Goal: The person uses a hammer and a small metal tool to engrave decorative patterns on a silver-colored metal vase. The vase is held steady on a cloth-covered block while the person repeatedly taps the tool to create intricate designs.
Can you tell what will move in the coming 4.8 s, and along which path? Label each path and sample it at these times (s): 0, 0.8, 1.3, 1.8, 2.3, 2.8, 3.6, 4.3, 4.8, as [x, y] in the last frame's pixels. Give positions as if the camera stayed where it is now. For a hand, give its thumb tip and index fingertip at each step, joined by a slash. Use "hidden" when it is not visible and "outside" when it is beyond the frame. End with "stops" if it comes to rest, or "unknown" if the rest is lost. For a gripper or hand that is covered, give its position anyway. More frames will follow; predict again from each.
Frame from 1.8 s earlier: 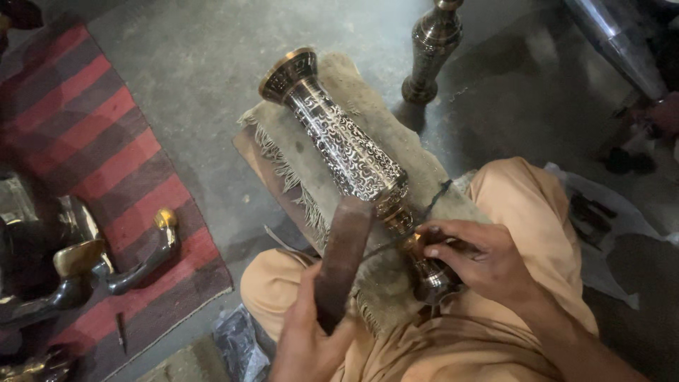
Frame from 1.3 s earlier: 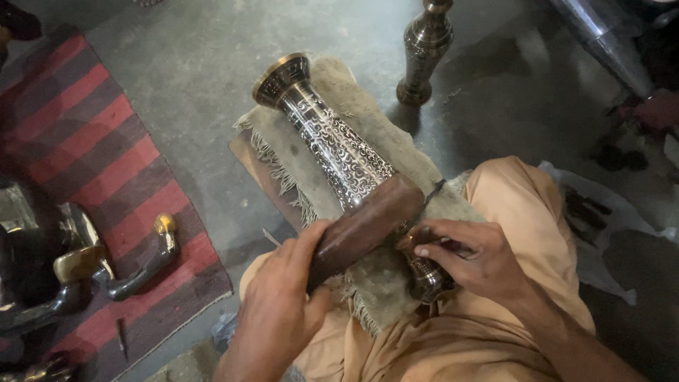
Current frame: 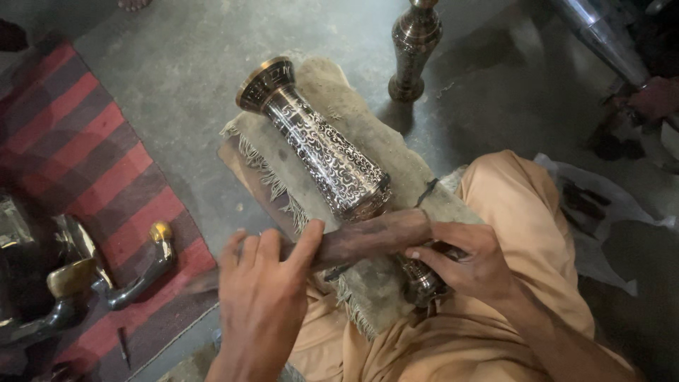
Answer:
dark wooden mallet stick: [329, 250] [320, 245] [321, 242] [316, 251] [328, 233] [319, 229] [310, 244] [317, 235] [325, 217]
small metal engraving chisel: [437, 248] [433, 249] [437, 254] [421, 238] [415, 249] [416, 246] [417, 248] [415, 247] [412, 245]
left hand: [303, 277]/[317, 223] [295, 265]/[309, 214] [297, 261]/[309, 206] [303, 293]/[299, 233] [303, 275]/[310, 207] [284, 263]/[297, 204] [285, 259]/[305, 207] [290, 259]/[306, 204] [290, 257]/[309, 201]
right hand: [414, 255]/[414, 238] [409, 257]/[405, 240] [406, 260]/[403, 241] [407, 255]/[398, 238] [401, 263]/[394, 246] [401, 261]/[394, 243] [398, 262]/[394, 248] [397, 260]/[389, 248] [398, 260]/[389, 243]

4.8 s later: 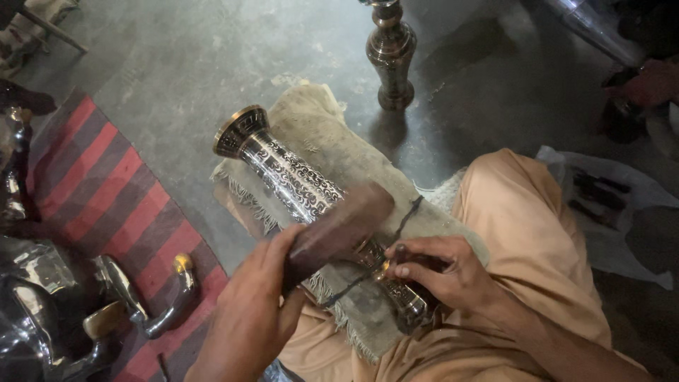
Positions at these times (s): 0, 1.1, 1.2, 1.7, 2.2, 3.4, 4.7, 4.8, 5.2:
dark wooden mallet stick: [318, 244] [388, 311] [405, 311] [350, 304] [337, 277] [326, 284] [318, 273] [322, 265] [318, 272]
small metal engraving chisel: [414, 258] [443, 256] [441, 242] [428, 253] [432, 253] [440, 257] [433, 258] [427, 255] [428, 253]
engraved silver vase with brass rim: [310, 197] [326, 199] [328, 198] [314, 201] stops
left hand: [289, 286]/[300, 231] [408, 360]/[386, 302] [415, 356]/[399, 306] [366, 348]/[338, 302] [324, 318]/[314, 270] [312, 310]/[309, 258] [298, 294]/[302, 245] [304, 298]/[299, 244] [294, 298]/[297, 248]
right hand: [401, 274]/[391, 257] [431, 256]/[431, 239] [430, 251]/[427, 235] [419, 264]/[405, 238] [419, 262]/[413, 240] [419, 262]/[424, 244] [414, 266]/[415, 243] [415, 267]/[415, 247] [415, 264]/[408, 249]

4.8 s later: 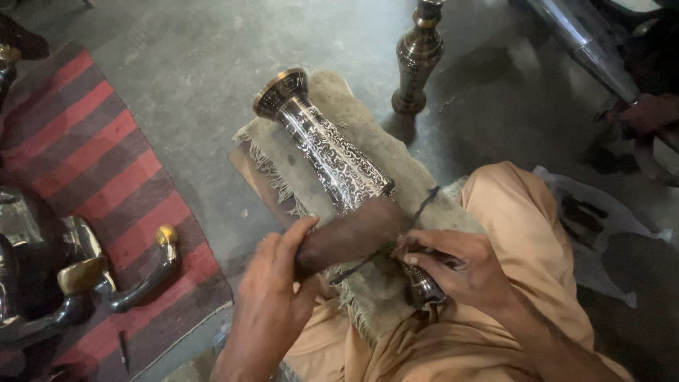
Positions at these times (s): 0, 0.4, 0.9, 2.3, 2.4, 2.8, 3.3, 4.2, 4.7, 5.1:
dark wooden mallet stick: [329, 244] [324, 251] [329, 245] [322, 253] [332, 244] [331, 242] [328, 235] [331, 230] [370, 315] [395, 293]
small metal engraving chisel: [426, 250] [428, 248] [427, 251] [431, 260] [423, 257] [423, 256] [416, 255] [418, 253] [454, 212] [436, 219]
left hand: [305, 276]/[311, 219] [294, 275]/[308, 223] [306, 283]/[307, 227] [294, 271]/[315, 219] [295, 269]/[314, 218] [305, 267]/[312, 212] [290, 266]/[316, 213] [293, 253]/[321, 204] [388, 360]/[371, 299] [401, 318]/[390, 272]
right hand: [414, 261]/[416, 242] [415, 258]/[410, 243] [413, 263]/[407, 240] [405, 271]/[401, 253] [405, 268]/[400, 255] [406, 264]/[400, 247] [403, 265]/[397, 247] [405, 266]/[398, 252] [449, 214]/[447, 203] [427, 230]/[424, 216]

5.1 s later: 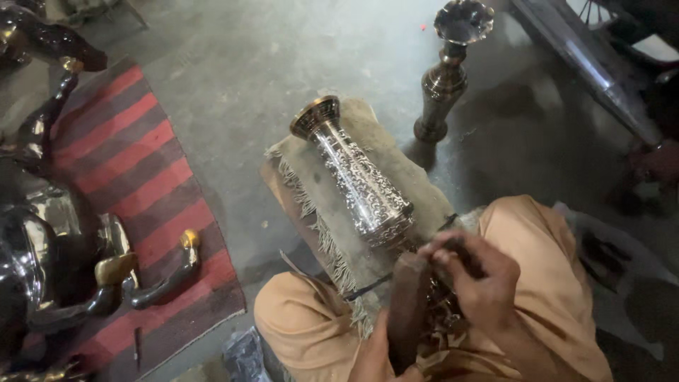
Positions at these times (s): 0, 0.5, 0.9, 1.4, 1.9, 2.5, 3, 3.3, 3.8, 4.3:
dark wooden mallet stick: [405, 316] [356, 305] [375, 312] [374, 290] [372, 291] [376, 291] [379, 289] [367, 288] [350, 290] [356, 283]
small metal engraving chisel: [451, 245] [454, 257] [464, 263] [475, 274] [482, 282] [490, 289] [487, 287] stops
left hand: [410, 342]/[401, 295] [369, 348]/[344, 301] [375, 353]/[354, 300] [362, 328]/[348, 269] [352, 326]/[345, 261] [344, 311]/[352, 263] [360, 331]/[348, 268] [340, 303]/[347, 261] [335, 302]/[347, 258] [338, 299]/[338, 250]
right hand: [441, 255]/[439, 241] [447, 270]/[440, 247] [454, 273]/[445, 249] [456, 277]/[453, 257] [456, 281]/[453, 263] [459, 285]/[461, 269] [455, 282]/[455, 262] [453, 280]/[452, 261] [459, 277]/[455, 262] [455, 279]/[449, 264]

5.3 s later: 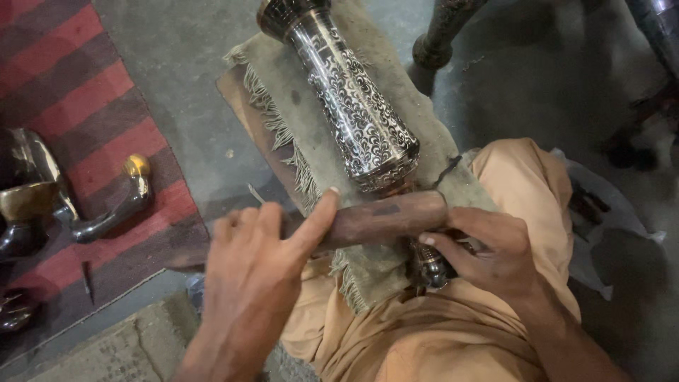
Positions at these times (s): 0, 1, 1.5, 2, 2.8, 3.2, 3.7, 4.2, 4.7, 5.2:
dark wooden mallet stick: [329, 231] [329, 230] [331, 227] [345, 212] [333, 216] [343, 210] [308, 213] [344, 208] [344, 209] [318, 208]
small metal engraving chisel: [456, 235] [458, 236] [460, 237] [445, 230] [441, 212] [434, 225] [436, 221] [428, 230] [436, 233] [435, 230]
left hand: [289, 248]/[327, 193] [302, 243]/[322, 191] [309, 250]/[321, 189] [299, 238]/[324, 184] [308, 257]/[307, 191] [313, 259]/[317, 183] [279, 228]/[317, 169] [307, 244]/[323, 173] [296, 238]/[319, 174] [288, 224]/[320, 170]
right hand: [428, 237]/[437, 222] [429, 235]/[433, 220] [426, 236]/[437, 227] [422, 236]/[426, 222] [427, 227]/[421, 207] [417, 237]/[412, 214] [414, 235]/[409, 221] [410, 238]/[410, 219] [410, 239]/[412, 227] [409, 236]/[407, 217]

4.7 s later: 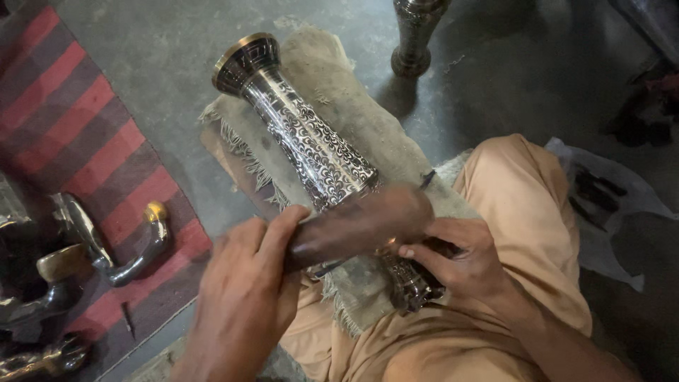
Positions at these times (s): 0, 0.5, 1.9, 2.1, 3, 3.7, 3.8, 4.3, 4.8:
dark wooden mallet stick: [329, 237] [306, 239] [374, 302] [368, 294] [344, 273] [334, 262] [321, 264] [336, 254] [338, 255]
small metal engraving chisel: [433, 244] [431, 241] [457, 204] [446, 228] [437, 233] [453, 242] [455, 240] [449, 231] [443, 237]
engraved silver vase with brass rim: [320, 159] [320, 159] [326, 164] [331, 156] [335, 153] stops
left hand: [288, 270]/[299, 208] [281, 257]/[301, 204] [382, 350]/[373, 284] [385, 348]/[370, 278] [339, 311]/[316, 260] [307, 284]/[316, 232] [306, 281]/[313, 230] [322, 292]/[309, 233] [317, 287]/[309, 231]
right hand: [407, 253]/[408, 241] [406, 250]/[402, 231] [450, 205]/[448, 194] [440, 223]/[441, 211] [429, 247]/[423, 221] [429, 244]/[434, 227] [430, 244]/[434, 228] [428, 240]/[431, 216] [424, 243]/[428, 229]

